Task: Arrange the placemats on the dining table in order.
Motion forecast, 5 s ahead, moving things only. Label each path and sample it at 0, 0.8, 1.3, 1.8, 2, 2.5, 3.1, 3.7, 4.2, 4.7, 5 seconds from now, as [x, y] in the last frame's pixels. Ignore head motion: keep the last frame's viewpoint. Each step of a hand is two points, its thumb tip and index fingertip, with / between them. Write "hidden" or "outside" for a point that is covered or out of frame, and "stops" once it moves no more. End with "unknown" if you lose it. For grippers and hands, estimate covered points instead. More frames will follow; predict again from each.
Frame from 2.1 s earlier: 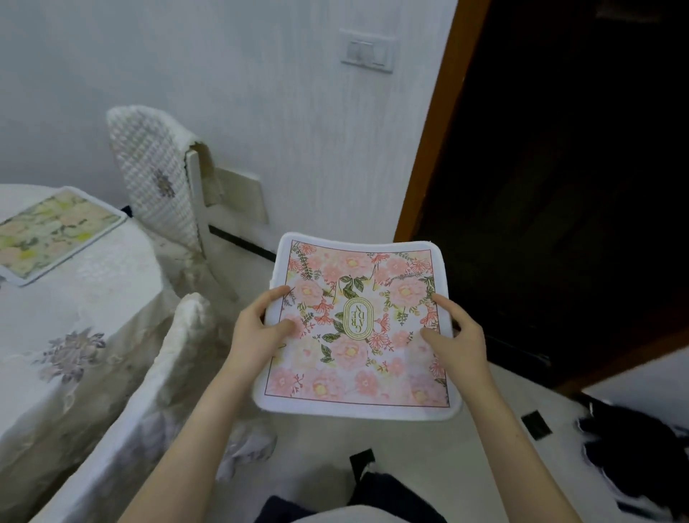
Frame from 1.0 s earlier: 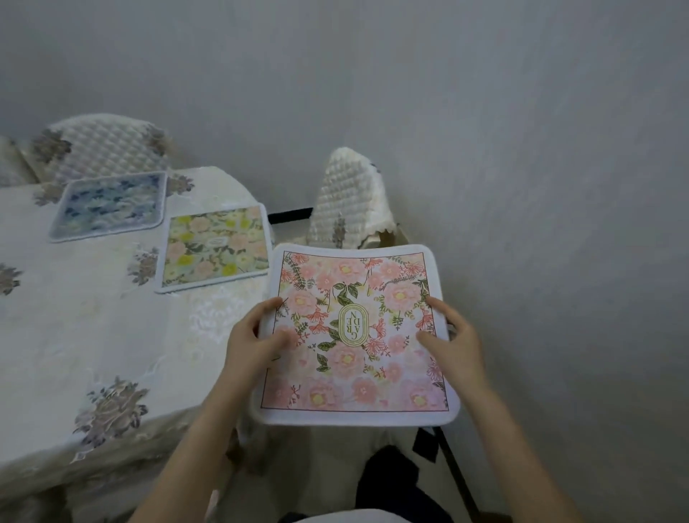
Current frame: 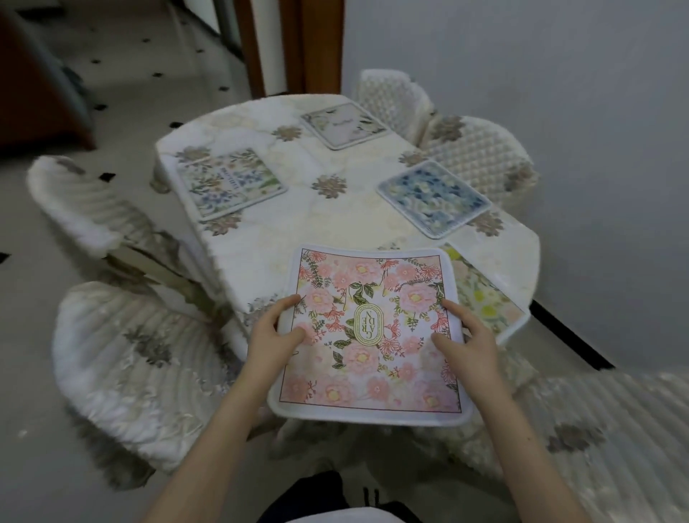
pink floral placemat: [368, 328] [308, 279] [304, 285] stops
left hand: [302, 332]/[303, 297] [266, 300]/[253, 283] [264, 308]/[249, 295] [282, 295]/[266, 286] [288, 300]/[274, 291] [288, 295]/[273, 286] [283, 262]/[272, 252] [267, 272]/[250, 261] [268, 271]/[250, 260] [309, 302]/[294, 284] [308, 300]/[292, 286]
right hand: [436, 337]/[440, 301] [352, 247]/[341, 228] [343, 254]/[333, 239] [333, 265]/[326, 253] [330, 272]/[324, 257] [325, 270]/[320, 256] [286, 254]/[278, 242] [310, 247]/[306, 230] [310, 246]/[306, 231] [304, 294]/[293, 278] [306, 293]/[295, 277]

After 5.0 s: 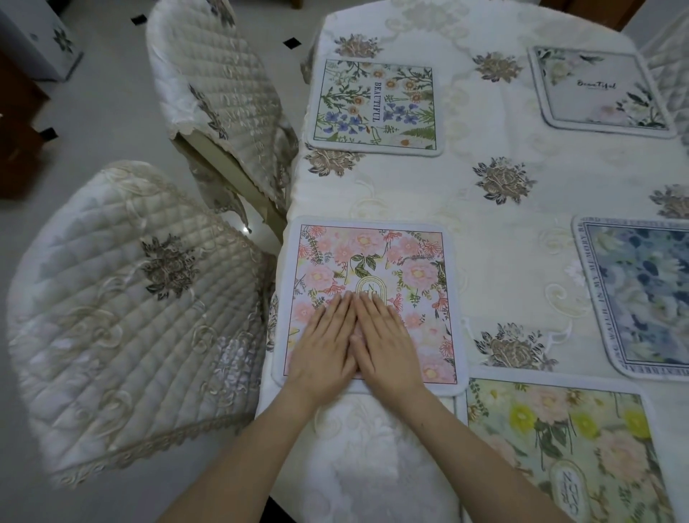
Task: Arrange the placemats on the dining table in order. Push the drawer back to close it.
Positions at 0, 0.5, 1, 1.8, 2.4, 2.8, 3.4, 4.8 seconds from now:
left hand: [354, 338]/[350, 303] [322, 351]/[313, 312] [322, 338]/[318, 323] outside/[108, 488] outside outside outside outside
right hand: [356, 331]/[359, 296] [406, 340]/[418, 304] [411, 330]/[414, 308] outside/[262, 461] outside outside outside outside

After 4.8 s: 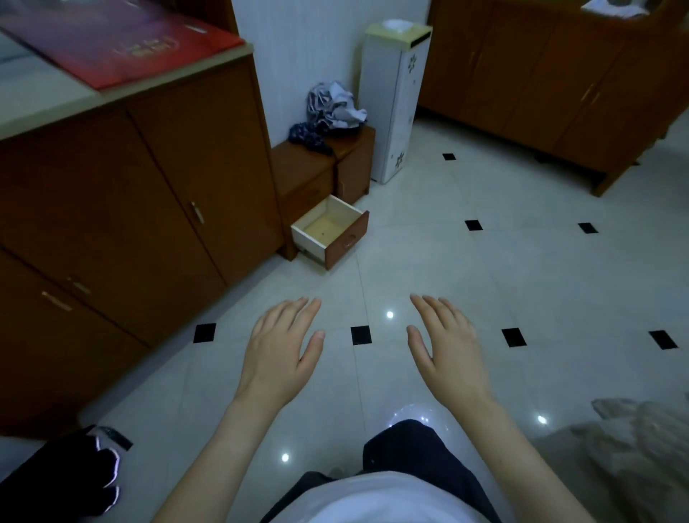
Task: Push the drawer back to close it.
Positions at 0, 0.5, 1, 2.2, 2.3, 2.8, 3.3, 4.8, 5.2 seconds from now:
left hand: [317, 329]/[315, 306] [345, 225]/[338, 219] [358, 147]/[350, 148] [331, 136]/[322, 137] [330, 148]/[322, 149] [332, 197]/[326, 198] [334, 214]/[327, 214] [306, 197]/[305, 177] [306, 196]/[303, 176]
right hand: [414, 326]/[415, 300] [407, 211]/[404, 205] [403, 138]/[400, 138] [349, 120]/[343, 119] [346, 131]/[340, 130] [336, 187]/[333, 186] [332, 208]/[326, 208] [347, 229]/[340, 229] [347, 234]/[340, 229]

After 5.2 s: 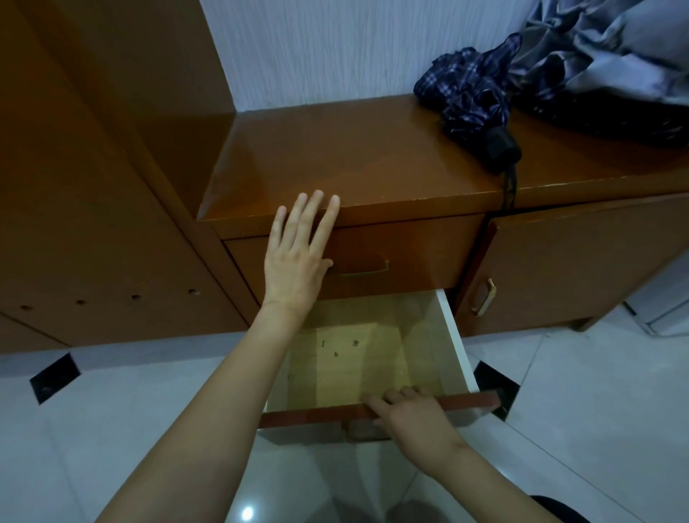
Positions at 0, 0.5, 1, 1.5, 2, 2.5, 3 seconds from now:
wooden drawer with pale interior: [371, 363] [364, 342] [364, 344] [367, 332] [359, 317] [362, 323] [359, 303]
right hand: [385, 456]/[374, 421] [367, 355]/[359, 338] [365, 357]/[390, 287] [363, 341]/[401, 273] [360, 315]/[395, 272] [371, 317]/[395, 275] [408, 308]/[395, 261]

